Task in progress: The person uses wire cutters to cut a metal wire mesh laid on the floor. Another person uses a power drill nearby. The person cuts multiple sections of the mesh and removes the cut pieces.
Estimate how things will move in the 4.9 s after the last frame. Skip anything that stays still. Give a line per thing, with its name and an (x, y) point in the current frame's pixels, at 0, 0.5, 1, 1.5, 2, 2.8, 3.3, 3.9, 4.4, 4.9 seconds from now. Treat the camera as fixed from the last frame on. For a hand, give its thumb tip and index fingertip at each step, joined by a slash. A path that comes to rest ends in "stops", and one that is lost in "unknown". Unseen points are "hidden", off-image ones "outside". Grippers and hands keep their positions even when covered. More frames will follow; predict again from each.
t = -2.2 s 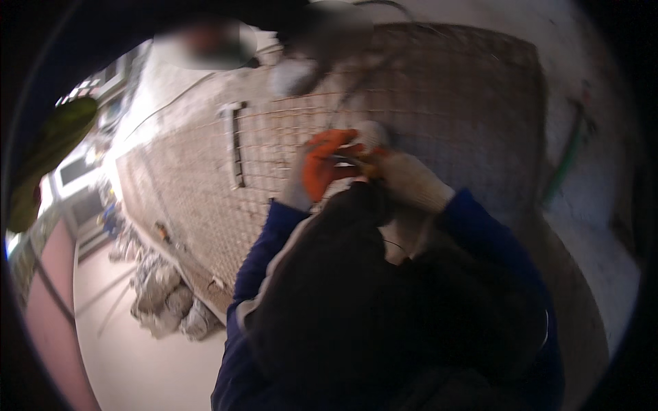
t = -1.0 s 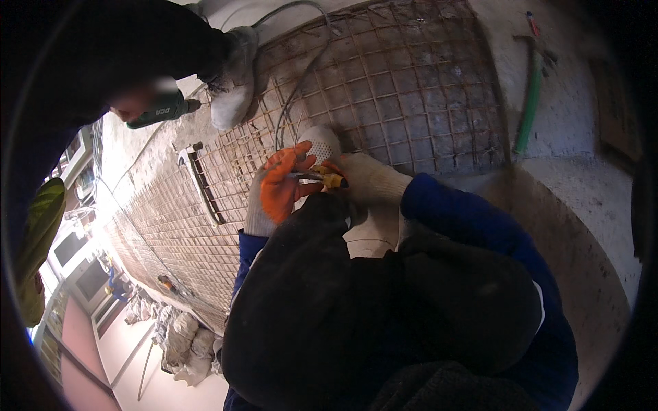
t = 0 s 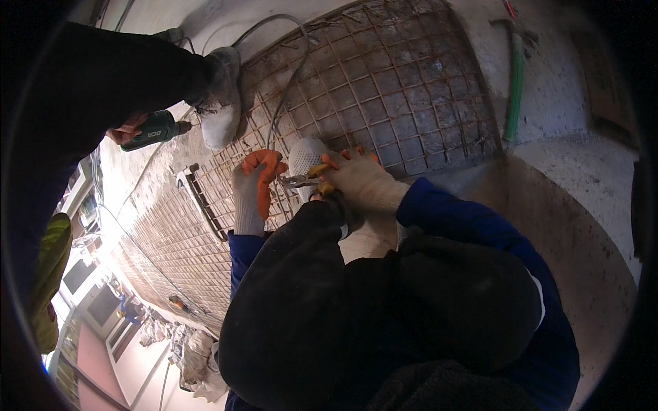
yellow and blue handled pliers: (315, 180) (321, 184) (401, 153) (441, 183) (429, 130) (402, 129) (401, 130) (402, 128) (401, 128) (417, 120)
left hand: (275, 162)/(275, 158) (282, 157)/(283, 150) (281, 126)/(283, 117) (342, 29)/(346, 30) outside (383, 33)/(381, 31) (382, 31)/(381, 32) (402, 13)/(407, 21) (399, 27)/(398, 28) (395, 26)/(394, 29)
right hand: (339, 192)/(328, 173) (351, 206)/(337, 187) (410, 185)/(397, 169) (427, 195)/(427, 183) (425, 151)/(424, 125) (410, 155)/(410, 131) (406, 158)/(408, 129) (407, 156)/(408, 130) (408, 154)/(409, 130) (418, 143)/(419, 121)

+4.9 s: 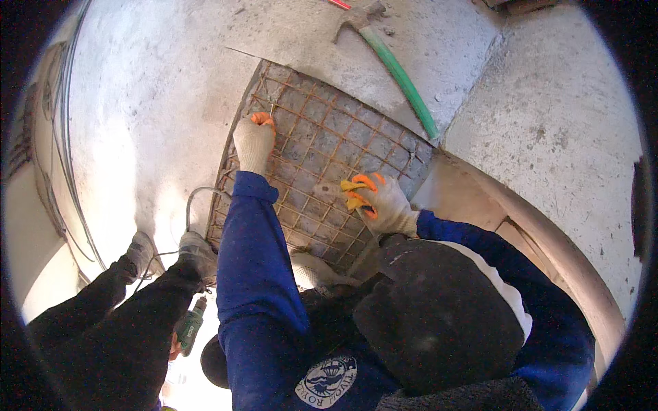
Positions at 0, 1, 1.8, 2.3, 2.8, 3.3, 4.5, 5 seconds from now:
yellow and blue handled pliers: (349, 192) (308, 88) (310, 111) (302, 129) (304, 134) (302, 134) (304, 126) (301, 123)
left hand: (271, 121)/(273, 122) (271, 115)/(269, 115) (283, 119)/(285, 115) (292, 108)/(290, 110) (286, 103)/(286, 84) (289, 96)/(290, 93) (282, 115)/(283, 112) (281, 114)/(282, 112)
right hand: (363, 208)/(350, 193) (331, 93)/(331, 86) (339, 130)/(337, 122) (326, 161)/(324, 152) (325, 159)/(323, 151) (320, 162)/(321, 156) (316, 156)/(317, 150) (308, 144)/(318, 149)

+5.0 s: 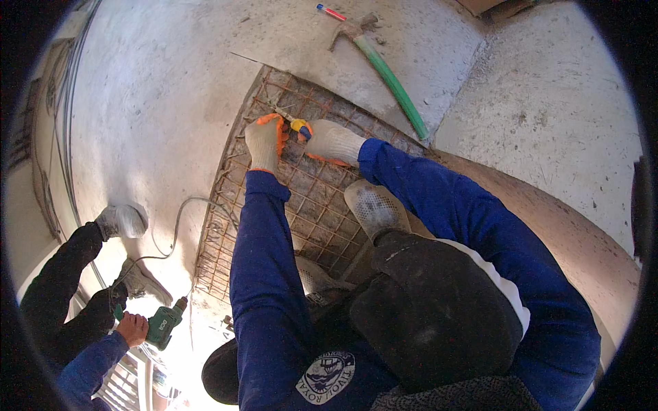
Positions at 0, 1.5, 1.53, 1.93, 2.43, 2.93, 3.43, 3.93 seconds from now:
yellow and blue handled pliers: (297, 124) (306, 125) (306, 125) (301, 120) (307, 117) (298, 117) (304, 110) (296, 111)
left hand: (279, 117)/(280, 117) (295, 104)/(306, 107) (295, 104)/(306, 105) (283, 104)/(307, 113) (289, 98)/(299, 98) (283, 106)/(306, 108) (294, 95)/(303, 95) (285, 115)/(315, 114)
right hand: (303, 145)/(313, 150) (316, 147)/(321, 121) (315, 147)/(318, 116) (306, 132)/(301, 132) (313, 142)/(327, 114) (304, 133)/(303, 134) (316, 130)/(316, 105) (313, 126)/(315, 115)

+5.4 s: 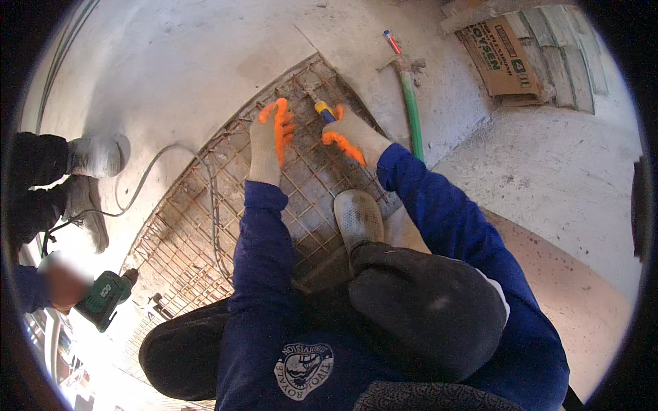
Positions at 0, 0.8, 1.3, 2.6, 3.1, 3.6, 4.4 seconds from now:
yellow and blue handled pliers: (323, 109) (325, 112) (330, 113) (320, 113) (323, 120) (356, 181) (362, 124)
left hand: (278, 102)/(283, 104) (308, 98)/(327, 109) (322, 95)/(336, 93) (291, 94)/(289, 96) (302, 113)/(309, 95) (306, 88)/(298, 91) (300, 109)/(281, 102)
right hand: (323, 136)/(328, 118) (332, 121)/(326, 120) (336, 144)/(346, 108) (315, 132)/(319, 125) (326, 133)/(311, 118) (364, 207)/(347, 185) (358, 157)/(354, 140)

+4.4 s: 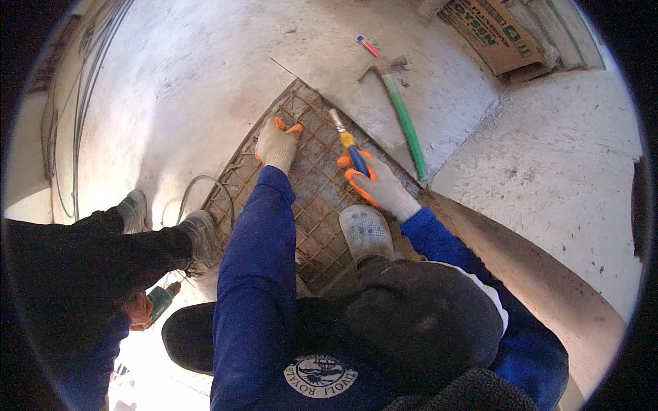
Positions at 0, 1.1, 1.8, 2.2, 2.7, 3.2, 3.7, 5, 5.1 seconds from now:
yellow and blue handled pliers: (347, 141) (308, 113) (333, 160) (340, 158) (317, 207) (312, 281) (313, 271) (306, 251) hidden
left hand: (298, 133)/(281, 130) (300, 132)/(284, 126) (300, 132)/(283, 128) (290, 145)/(284, 137) (285, 184)/(278, 175) (266, 340)/(262, 333) (275, 362)/(276, 354) (257, 376)/(261, 378) (252, 373)/(255, 375)
right hand: (348, 174)/(343, 158) (326, 142)/(318, 130) (340, 193)/(337, 184) (340, 191)/(333, 172) (321, 235)/(315, 228) (331, 276)/(308, 278) (327, 272)/(308, 271) (404, 211)/(395, 199) (390, 214)/(381, 202)

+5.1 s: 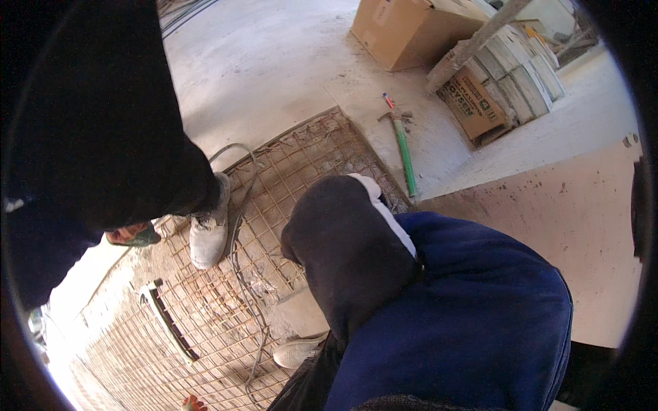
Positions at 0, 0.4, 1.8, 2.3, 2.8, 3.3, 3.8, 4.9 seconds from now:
yellow and blue handled pliers: hidden hidden (307, 249) (311, 243) (306, 243) (230, 260) (175, 312) (198, 296)
left hand: (188, 389)/(190, 394) (179, 388)/(188, 390) (181, 375)/(183, 376) (178, 373)/(183, 377) (177, 370)/(179, 373) (230, 359)/(212, 350) (235, 328)/(221, 323) (239, 327)/(227, 323)
right hand: (381, 229)/(374, 220) (328, 243)/(319, 235) (315, 250)/(301, 242) (324, 251)/(308, 239) (320, 249)/(310, 242) (242, 260)/(242, 240) (195, 317)/(199, 306) (213, 298)/(217, 290)

